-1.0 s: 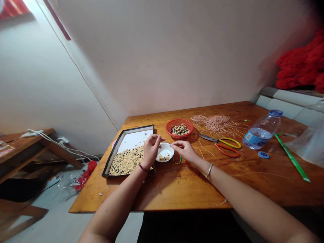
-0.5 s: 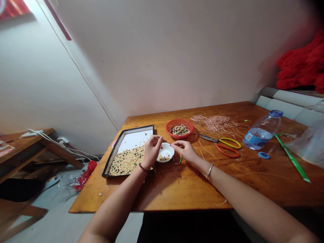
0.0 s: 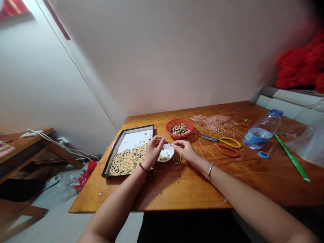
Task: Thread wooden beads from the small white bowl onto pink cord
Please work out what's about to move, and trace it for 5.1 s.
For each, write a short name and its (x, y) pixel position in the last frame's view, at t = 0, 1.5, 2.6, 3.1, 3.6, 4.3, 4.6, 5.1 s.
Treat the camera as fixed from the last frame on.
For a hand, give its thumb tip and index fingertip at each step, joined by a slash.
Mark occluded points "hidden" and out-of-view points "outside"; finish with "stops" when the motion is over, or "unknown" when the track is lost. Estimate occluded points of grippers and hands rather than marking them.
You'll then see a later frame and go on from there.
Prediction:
left hand: (166, 139)/(165, 141) (174, 147)/(174, 150) (163, 137)/(163, 141) (172, 144)/(171, 147) (167, 141)/(167, 141) (157, 141)/(158, 140) (146, 143)/(148, 140) (140, 147)/(143, 147)
right hand: (171, 145)/(170, 146) (176, 140)/(175, 143) (175, 144)/(174, 148) (174, 144)/(176, 150) (174, 142)/(176, 146) (183, 134)/(185, 137) (182, 134)/(183, 138) (179, 138)/(180, 140)

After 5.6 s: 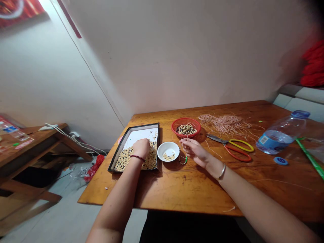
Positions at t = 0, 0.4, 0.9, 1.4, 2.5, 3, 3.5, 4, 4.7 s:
left hand: (147, 146)/(149, 146) (149, 145)/(149, 147) (151, 146)/(151, 147) (159, 139)/(159, 140) (174, 143)/(173, 143) stops
right hand: (181, 141)/(183, 144) (178, 144)/(180, 147) (177, 145)/(176, 147) (177, 144)/(176, 148) (176, 145)/(177, 149) stops

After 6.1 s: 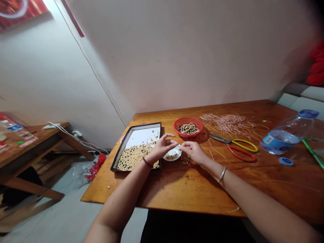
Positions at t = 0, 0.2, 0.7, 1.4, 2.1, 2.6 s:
right hand: (179, 148)/(181, 151) (179, 147)/(180, 151) (180, 146)/(180, 150) (180, 145)/(180, 150) (178, 146)/(180, 151) (181, 141)/(179, 150)

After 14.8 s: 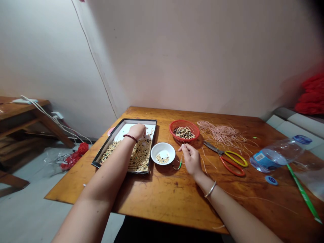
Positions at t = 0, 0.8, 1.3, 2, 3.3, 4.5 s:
left hand: (142, 135)/(144, 135) (143, 133)/(144, 133) (167, 148)/(166, 149) (167, 150)/(166, 150) (167, 152)/(166, 151) (167, 152)/(165, 146)
right hand: (183, 144)/(179, 152) (182, 145)/(179, 152) (174, 152)/(170, 156) (175, 152)/(173, 160) (175, 153)/(177, 163) (175, 154)/(176, 162)

